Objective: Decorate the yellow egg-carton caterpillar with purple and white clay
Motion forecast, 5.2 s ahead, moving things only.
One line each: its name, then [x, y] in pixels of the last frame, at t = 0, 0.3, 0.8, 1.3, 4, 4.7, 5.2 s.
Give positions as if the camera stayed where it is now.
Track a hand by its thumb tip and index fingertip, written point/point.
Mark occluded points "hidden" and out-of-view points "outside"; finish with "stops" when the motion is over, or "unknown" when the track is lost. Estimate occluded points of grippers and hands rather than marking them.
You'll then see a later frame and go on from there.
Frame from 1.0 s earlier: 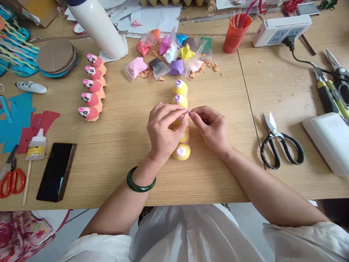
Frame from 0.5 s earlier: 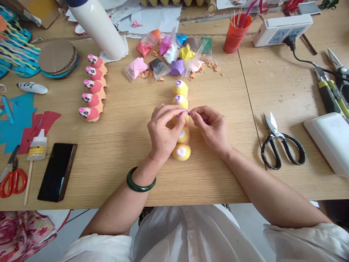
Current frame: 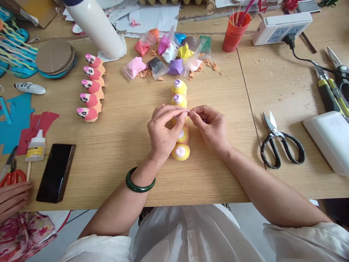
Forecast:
white water bottle with navy band: [97, 26] [97, 26] [97, 26] [97, 26] [97, 26] [90, 14] [102, 25]
small purple clay piece: [188, 111] [187, 111] [187, 111] [188, 113] [194, 128] stops
left hand: [185, 112]/[188, 114] [182, 110]/[188, 110] [183, 109]/[186, 113] [189, 114]/[193, 110] [305, 181]/[283, 159] [103, 31]/[52, 8] [112, 23]/[72, 7]
right hand: [187, 111]/[190, 118] [187, 111]/[190, 118] [188, 109]/[189, 116] [189, 107]/[190, 119] [319, 141]/[272, 141] [246, 108]/[229, 119] [247, 106]/[232, 121]

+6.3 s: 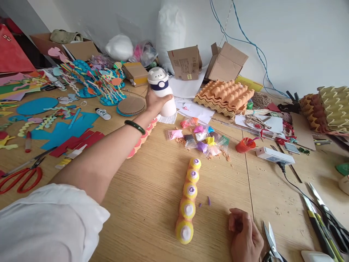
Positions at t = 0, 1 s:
right hand: [246, 212]/[231, 213] outside/[176, 226]

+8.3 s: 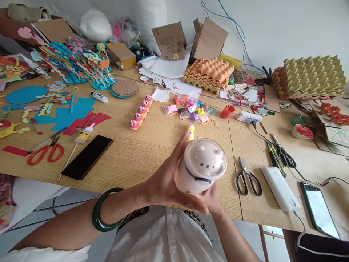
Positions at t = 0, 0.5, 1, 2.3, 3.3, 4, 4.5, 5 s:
white water bottle with navy band: [199, 169] [182, 138] [144, 72] [164, 81] [160, 85] stops
left hand: [207, 213]/[195, 132] [190, 152]/[178, 125] [159, 83]/[139, 68] [176, 97]/[171, 93] [168, 163]/[175, 161] [166, 168]/[170, 159] [99, 156]/[85, 146] [99, 156]/[83, 143]
right hand: [184, 195]/[195, 160] [210, 157]/[208, 143] [213, 145]/[210, 147] [212, 147]/[209, 150] [210, 149]/[208, 148] [201, 152]/[198, 153] [204, 150]/[202, 150] [205, 150]/[202, 150]

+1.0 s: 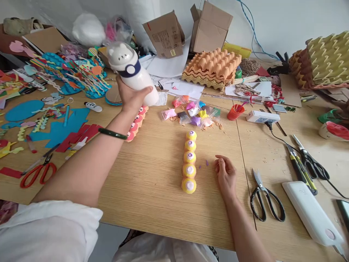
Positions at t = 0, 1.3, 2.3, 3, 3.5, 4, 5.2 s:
white water bottle with navy band: [134, 76] [157, 84] [153, 90] stops
left hand: [151, 88]/[128, 72] [172, 102]/[167, 97] [164, 184]/[171, 181] [162, 190]/[166, 179] [92, 174]/[78, 164] [93, 173]/[76, 161] [94, 175]/[64, 161]
right hand: [219, 157]/[215, 158] [218, 159]/[214, 160] [215, 161]/[212, 158] [204, 168]/[200, 166] [208, 165]/[205, 164] stops

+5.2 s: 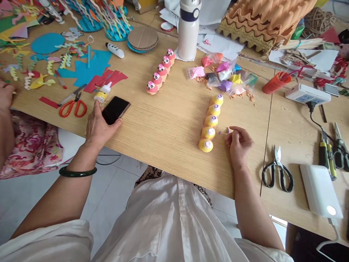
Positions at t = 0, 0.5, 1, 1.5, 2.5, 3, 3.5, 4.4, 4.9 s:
small purple clay piece: [220, 133] [220, 133] [224, 132] [228, 130] stops
left hand: [120, 120]/[96, 100] [187, 124]/[192, 120] [216, 115]/[221, 112] [211, 114]/[216, 114] [223, 128]/[225, 128] [225, 130]/[227, 128] [223, 130]/[230, 124] [224, 130]/[227, 130] [224, 132]/[228, 130]
right hand: [233, 131]/[229, 129] [240, 133]/[237, 128] [227, 131]/[224, 128] [230, 128]/[228, 129] [227, 129]/[220, 133] [227, 129]/[222, 136] [227, 128]/[222, 135] [228, 127]/[222, 138] [228, 127]/[223, 139]

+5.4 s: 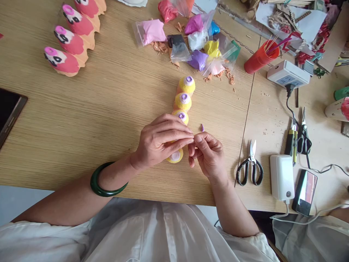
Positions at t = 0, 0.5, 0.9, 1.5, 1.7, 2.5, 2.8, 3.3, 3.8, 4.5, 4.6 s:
left hand: [192, 139]/[195, 138] [194, 139]/[196, 131] [193, 140]/[198, 132] [194, 140]/[197, 134] [190, 137]/[194, 137] [191, 137]/[195, 139] [191, 139]/[200, 136] [192, 139]/[198, 139] [191, 138]/[196, 139] [191, 139]/[198, 139] [193, 142]/[198, 135]
right hand: [196, 135]/[193, 147] [195, 136]/[192, 142] [196, 134]/[193, 140] [196, 136]/[193, 142] [196, 135]/[192, 145] [199, 133]/[194, 138] [195, 136]/[190, 142] [195, 138]/[191, 139] [196, 136]/[191, 142] stops

